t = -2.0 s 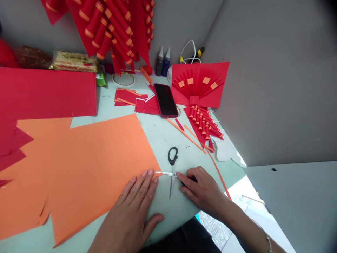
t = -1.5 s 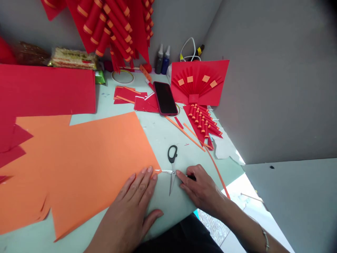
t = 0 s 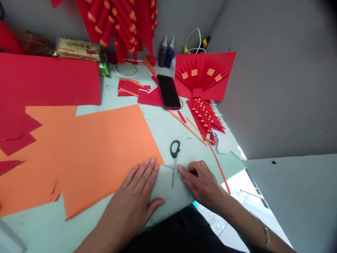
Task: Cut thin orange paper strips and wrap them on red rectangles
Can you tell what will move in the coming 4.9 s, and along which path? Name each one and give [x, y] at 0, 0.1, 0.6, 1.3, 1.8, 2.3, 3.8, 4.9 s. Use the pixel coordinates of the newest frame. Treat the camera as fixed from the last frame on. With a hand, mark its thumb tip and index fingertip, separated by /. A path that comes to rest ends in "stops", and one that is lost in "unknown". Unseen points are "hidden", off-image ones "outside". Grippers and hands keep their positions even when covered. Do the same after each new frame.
small black-handled scissors: [175, 167] [175, 166] [174, 169] [171, 169] [168, 170] [171, 171] [171, 171] [165, 171]
orange paper sheet: [108, 156] [108, 156] [108, 156] [108, 158] [108, 157] [110, 156] [117, 153] [118, 153]
left hand: [164, 200]/[162, 167] [164, 200]/[161, 167] [164, 198]/[161, 167] [160, 205]/[154, 171] [160, 205]/[152, 172] [162, 203]/[156, 170] [163, 201]/[155, 169] [157, 206]/[148, 173]
right hand: [186, 179]/[178, 167] [186, 178]/[179, 167] [185, 180]/[177, 168] [182, 179]/[174, 168] [181, 180]/[173, 169] [182, 181]/[174, 169] [182, 181]/[173, 169] [178, 184]/[170, 171]

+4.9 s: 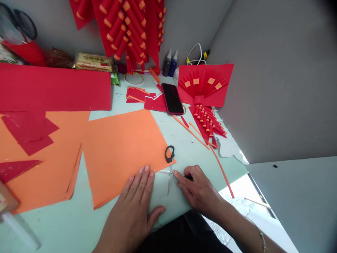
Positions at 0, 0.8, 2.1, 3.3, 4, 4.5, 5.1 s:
orange paper sheet: [127, 155] [129, 155] [133, 152] stops
left hand: [163, 207]/[155, 174] [160, 210]/[150, 177] [163, 207]/[154, 175] [159, 209]/[149, 177] stops
right hand: [183, 185]/[175, 173] [182, 183]/[174, 172] [182, 183]/[173, 172] [179, 191]/[175, 170] [181, 185]/[172, 173] [181, 187]/[173, 174] [180, 188]/[172, 175]

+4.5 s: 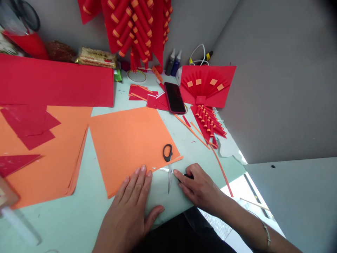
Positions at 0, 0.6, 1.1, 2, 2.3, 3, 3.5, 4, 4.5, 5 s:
small black-handled scissors: [170, 171] [169, 173] [168, 174] [166, 175] [165, 177] [161, 178] [159, 178] [156, 179] [157, 181] [155, 182]
thin orange paper strip: [156, 170] [156, 170] [156, 170] [154, 172] [153, 173] [151, 173] [149, 175] [147, 175] stops
left hand: [161, 205]/[151, 173] [160, 205]/[150, 174] [161, 206]/[152, 174] [158, 210]/[146, 177] [157, 210]/[147, 177] [150, 213]/[140, 183] [151, 214]/[139, 182] [148, 214]/[134, 185] [148, 215]/[134, 186] [144, 217]/[133, 188]
right hand: [182, 184]/[174, 172] [182, 186]/[173, 173] [180, 189]/[171, 175] [178, 190]/[169, 175] [178, 191]/[169, 177] [174, 191]/[165, 177] [172, 194]/[163, 180] [168, 194]/[159, 179] [169, 196]/[160, 181] [168, 197]/[159, 182]

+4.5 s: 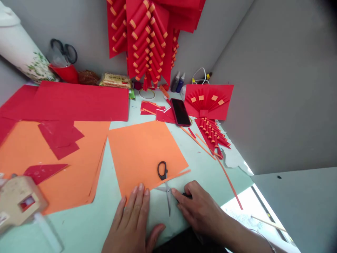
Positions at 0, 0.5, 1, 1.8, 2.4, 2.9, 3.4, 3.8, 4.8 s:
small black-handled scissors: [168, 190] [166, 191] [166, 193] [162, 193] [160, 194] [160, 197] [157, 197] [158, 199] [162, 194]
thin orange paper strip: [161, 183] [160, 185] [161, 185] [161, 184] [161, 183] [161, 184] [161, 185] [162, 188] [166, 179]
left hand: [162, 224]/[150, 193] [158, 226]/[150, 195] [159, 231]/[146, 196] [156, 231]/[145, 198] [156, 231]/[141, 198] [155, 232]/[141, 198] [150, 237]/[137, 205] [149, 235]/[137, 205] [125, 222]/[147, 200]
right hand: [180, 206]/[171, 191] [180, 207]/[170, 191] [178, 208]/[169, 192] [176, 210]/[167, 193] [175, 211]/[165, 195] [173, 213]/[164, 197] [170, 215]/[161, 197] [171, 216]/[161, 200] [177, 209]/[166, 195]

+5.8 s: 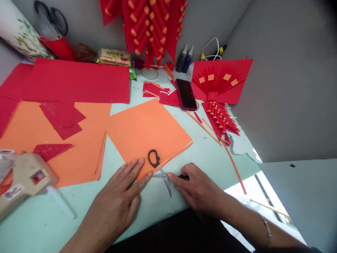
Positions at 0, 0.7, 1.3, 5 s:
small black-handled scissors: [165, 176] [163, 178] [160, 181] [165, 166]
orange paper sheet: [148, 136] [147, 137] [147, 137] [141, 125]
thin orange paper strip: [168, 160] [167, 162] [167, 164] [191, 139]
right hand: [181, 187]/[169, 175] [180, 191]/[168, 180] [177, 194]/[164, 182] [192, 154]/[190, 162]

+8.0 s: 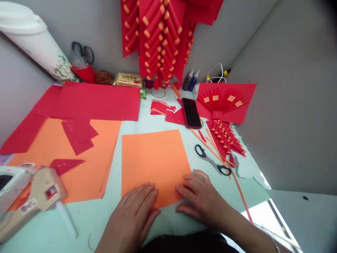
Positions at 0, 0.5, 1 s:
left hand: [157, 209]/[158, 192] [155, 218]/[155, 198] [165, 209]/[162, 199]
right hand: [177, 210]/[177, 191] [176, 204]/[175, 195] [177, 201]/[175, 200]

